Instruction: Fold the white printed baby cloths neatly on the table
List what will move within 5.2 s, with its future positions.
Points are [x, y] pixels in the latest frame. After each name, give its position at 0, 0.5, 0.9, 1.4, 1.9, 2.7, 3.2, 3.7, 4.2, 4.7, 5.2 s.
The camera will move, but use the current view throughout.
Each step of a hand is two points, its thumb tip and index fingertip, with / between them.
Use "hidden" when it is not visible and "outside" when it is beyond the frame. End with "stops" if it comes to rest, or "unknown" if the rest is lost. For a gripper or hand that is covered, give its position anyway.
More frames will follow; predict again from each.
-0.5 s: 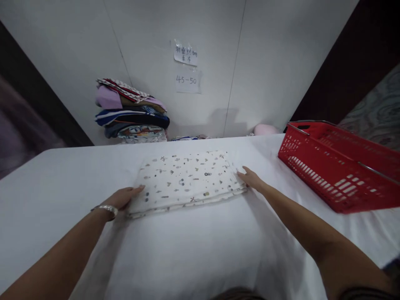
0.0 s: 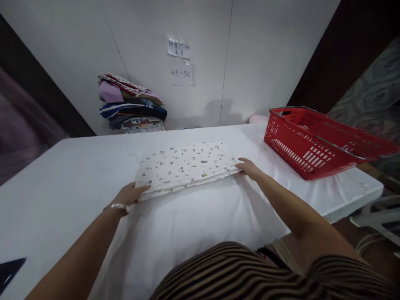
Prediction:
white printed baby cloth: [186, 167] [188, 177] [183, 181] [181, 179] [181, 178] [182, 178] [182, 178] [185, 179] stops
right hand: [234, 166]/[237, 160] [251, 181]/[246, 176] [249, 181]/[242, 176] [248, 186]/[248, 188] [245, 183]/[248, 188] [246, 180]/[245, 184] [245, 176]/[245, 183] stops

